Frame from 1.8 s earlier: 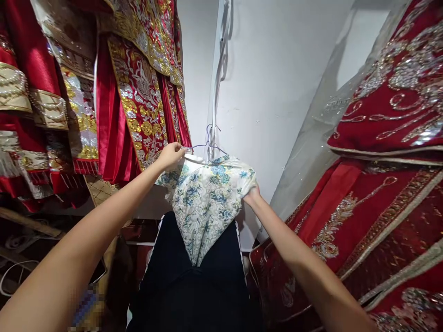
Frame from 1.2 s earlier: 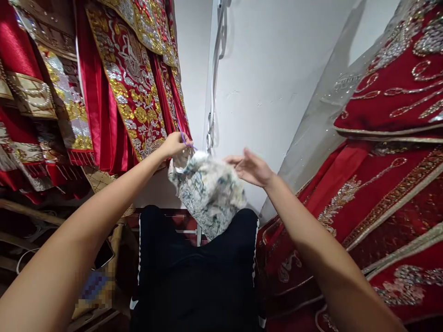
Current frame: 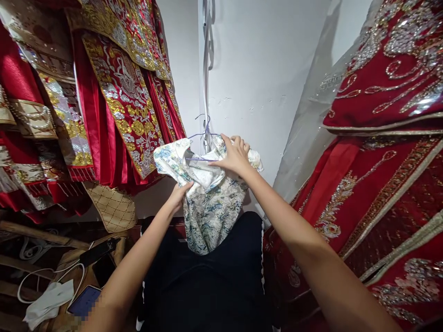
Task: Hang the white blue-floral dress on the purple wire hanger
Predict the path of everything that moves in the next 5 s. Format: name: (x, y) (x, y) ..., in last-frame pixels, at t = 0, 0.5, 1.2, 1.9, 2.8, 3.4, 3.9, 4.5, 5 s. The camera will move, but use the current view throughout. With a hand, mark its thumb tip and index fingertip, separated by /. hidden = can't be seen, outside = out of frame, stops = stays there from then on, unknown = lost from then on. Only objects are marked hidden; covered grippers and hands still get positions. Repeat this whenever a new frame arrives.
white blue-floral dress: (210, 194) (204, 190) (207, 191) (204, 190) (208, 190) (203, 196) (215, 197) (205, 218) (205, 217)
left hand: (195, 183)/(193, 177) (198, 197)/(199, 194) (198, 201)/(178, 193) (217, 210)/(217, 207) (211, 216)/(212, 218) (195, 140)/(198, 143) (183, 199)/(182, 201) (205, 184)/(208, 184) (203, 194)/(209, 195)
right hand: (208, 164)/(220, 136) (216, 196)/(214, 202) (214, 209)/(218, 216) (216, 207)/(216, 213) (214, 151)/(212, 153) (211, 169)/(209, 174) (224, 178)/(223, 184) (214, 181)/(208, 191) (207, 197)/(207, 194)

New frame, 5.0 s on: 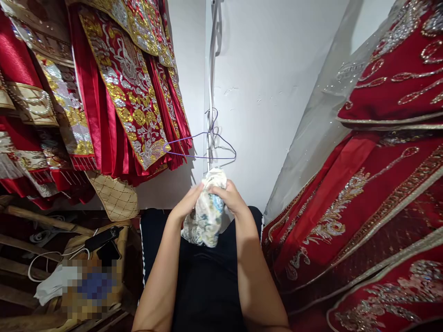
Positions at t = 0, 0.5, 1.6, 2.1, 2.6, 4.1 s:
white blue-floral dress: (206, 210) (205, 201) (215, 186) (207, 183) (218, 174) (195, 189)
purple wire hanger: (204, 145) (204, 145) (212, 136) (209, 135) (228, 121) (179, 140)
left hand: (205, 187)/(211, 188) (181, 189)/(175, 191) (181, 139)/(181, 140) (192, 136)/(190, 127) (192, 128)/(190, 128) (183, 123)/(186, 130)

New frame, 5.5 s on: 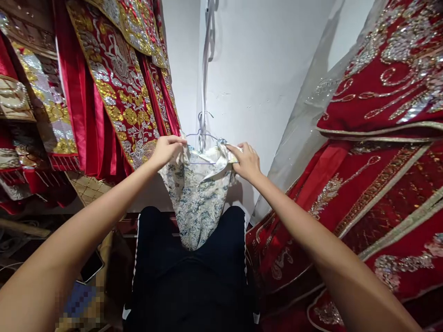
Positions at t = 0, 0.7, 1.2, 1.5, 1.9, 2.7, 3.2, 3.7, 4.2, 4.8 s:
white blue-floral dress: (199, 191) (195, 191) (196, 190) (202, 184) (203, 185) (198, 182) (199, 184) (199, 190) (196, 185) (197, 216)
left hand: (181, 145)/(187, 143) (187, 159)/(192, 158) (201, 151)/(199, 155) (204, 156)/(202, 163) (197, 172)/(200, 170) (198, 214)/(200, 218) (207, 218)/(205, 221) (203, 148)/(204, 149) (147, 166)/(148, 167) (201, 186)/(205, 186)
right hand: (236, 160)/(228, 145) (208, 153)/(207, 157) (196, 162)/(194, 163) (206, 191)/(206, 195) (203, 203)/(202, 210) (196, 208)/(197, 214) (208, 157)/(209, 159) (205, 148)/(204, 153) (201, 174)/(201, 180) (211, 184)/(199, 188)

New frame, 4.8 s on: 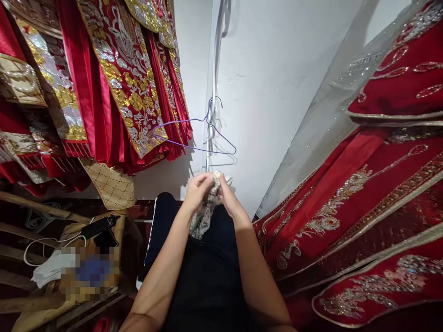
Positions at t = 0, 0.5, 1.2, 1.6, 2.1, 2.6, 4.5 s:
white blue-floral dress: (206, 207) (206, 205) (207, 188) (205, 183) (213, 176) (210, 178) (204, 181)
purple wire hanger: (198, 136) (198, 136) (198, 136) (221, 138) (215, 133) (209, 128) (212, 133)
left hand: (211, 177)/(215, 177) (195, 201)/(186, 204) (178, 161)/(175, 158) (189, 138)/(194, 133) unknown
right hand: (221, 175)/(208, 179) (219, 170)/(220, 168) (234, 157)/(232, 158) (232, 155)/(230, 151) (250, 135)/(248, 140) (249, 143)/(242, 145) (211, 178)/(208, 166)

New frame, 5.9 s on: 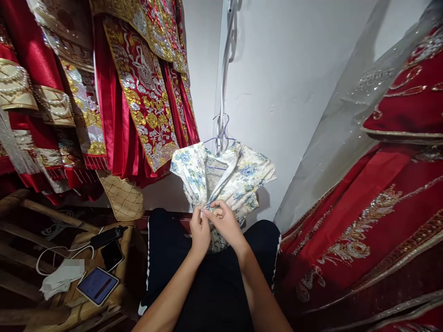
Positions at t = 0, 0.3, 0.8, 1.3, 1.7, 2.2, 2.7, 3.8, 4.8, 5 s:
white blue-floral dress: (220, 187) (218, 188) (217, 185) (220, 189) (217, 188) (217, 188) (215, 187) (213, 196) stops
left hand: (206, 212)/(208, 215) (210, 216)/(215, 215) (213, 217)/(216, 220) (216, 219)/(217, 221) (213, 220)/(215, 224) (215, 222)/(217, 224) (214, 222)/(214, 227) (228, 147)/(227, 150) (173, 157)/(175, 158) (191, 181)/(190, 183)
right hand: (208, 211)/(213, 209) (209, 212)/(215, 214) (215, 212)/(216, 218) (223, 207)/(222, 211) (240, 186)/(244, 185) (221, 198)/(221, 198) (228, 178)/(226, 180) (236, 151)/(234, 151) (220, 196)/(219, 196) (220, 193)/(218, 193)

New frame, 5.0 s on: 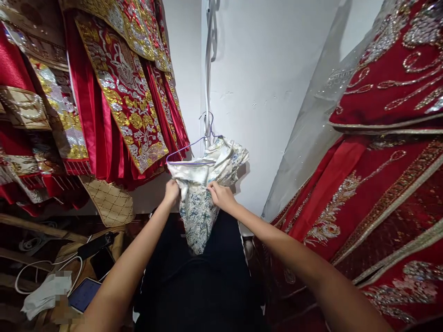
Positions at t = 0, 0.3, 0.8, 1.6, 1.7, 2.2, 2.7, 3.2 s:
white blue-floral dress: (203, 191) (206, 208) (204, 216) (206, 204) (206, 206) (207, 210) (217, 195) (205, 196)
left hand: (181, 180)/(181, 182) (198, 180)/(198, 183) (205, 180)/(208, 187) (201, 188)/(198, 187) (198, 187)/(198, 182) (182, 219)/(176, 214) (180, 178)/(172, 180) (173, 162)/(174, 163)
right hand: (210, 190)/(208, 190) (208, 196)/(207, 197) (208, 186)/(204, 180) unknown

